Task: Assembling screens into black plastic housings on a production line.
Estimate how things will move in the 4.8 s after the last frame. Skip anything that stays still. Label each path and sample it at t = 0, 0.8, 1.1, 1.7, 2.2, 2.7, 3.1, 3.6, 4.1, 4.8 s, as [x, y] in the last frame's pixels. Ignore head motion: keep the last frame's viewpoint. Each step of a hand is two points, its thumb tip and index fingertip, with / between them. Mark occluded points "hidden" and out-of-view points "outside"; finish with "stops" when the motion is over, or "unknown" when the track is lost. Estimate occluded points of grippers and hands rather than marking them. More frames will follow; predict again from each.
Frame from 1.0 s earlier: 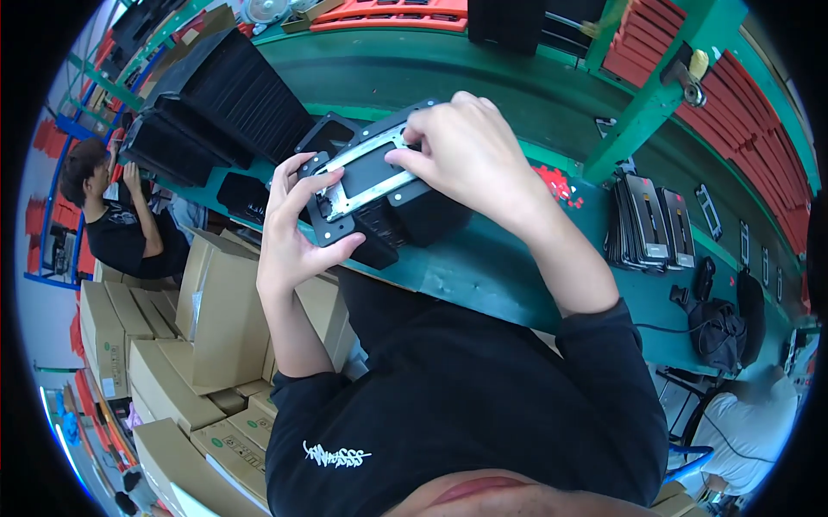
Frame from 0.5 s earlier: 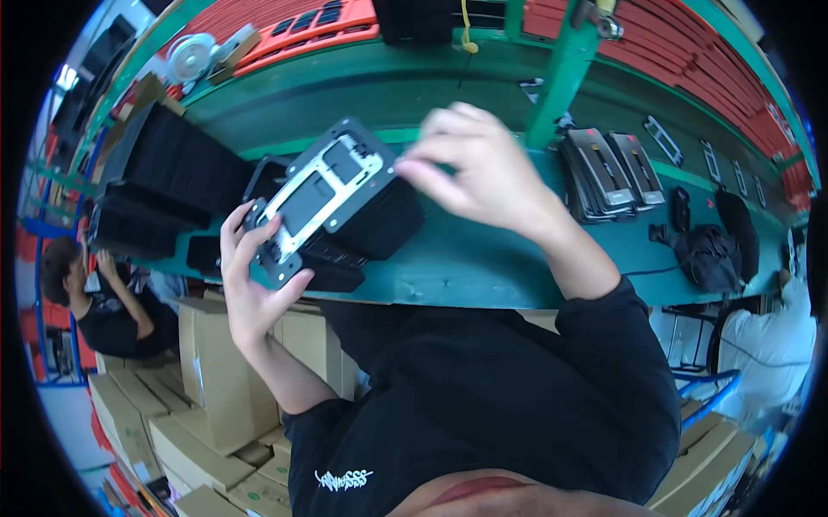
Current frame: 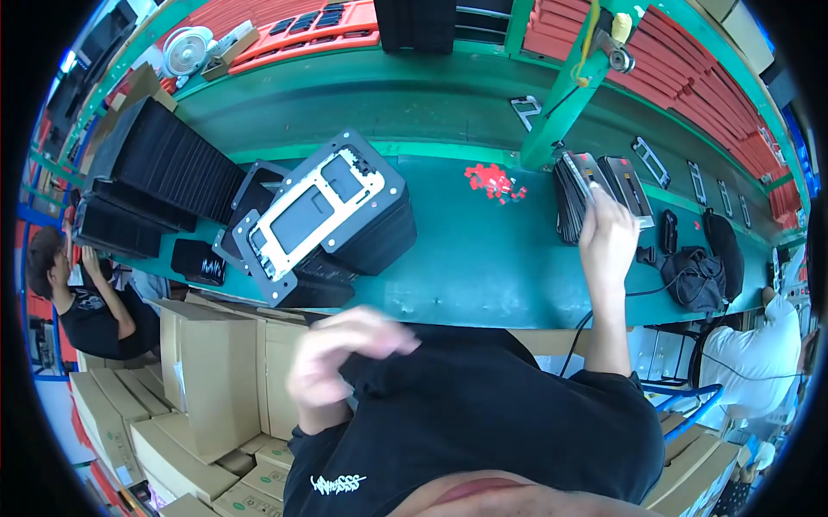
phone screen panel: [589, 185] [419, 267] [386, 260] [292, 208] [316, 197] [319, 202] [318, 205] [318, 205] [318, 205] hidden
small metal tool on yellow elastic cord: [581, 80] [581, 80] [581, 80] [581, 80] [581, 80] [581, 80] [502, 41] [341, 284] [349, 295] [468, 79]
left hand: [326, 413]/[384, 348] [421, 315]/[420, 249] [331, 291]/[405, 236] [300, 234]/[252, 167] [315, 233]/[275, 157] [279, 262]/[269, 213] [280, 270]/[275, 220] [311, 302]/[285, 216] [308, 300]/[281, 213] [248, 259]/[231, 215]
right hand: [591, 206]/[591, 189] [482, 186]/[484, 191] [453, 228]/[436, 194] [386, 111]/[366, 117] [368, 167]/[363, 133] [387, 166]/[384, 137] [498, 65]/[501, 53] [354, 282]/[338, 280] [366, 297]/[350, 292] [460, 74]/[449, 85]

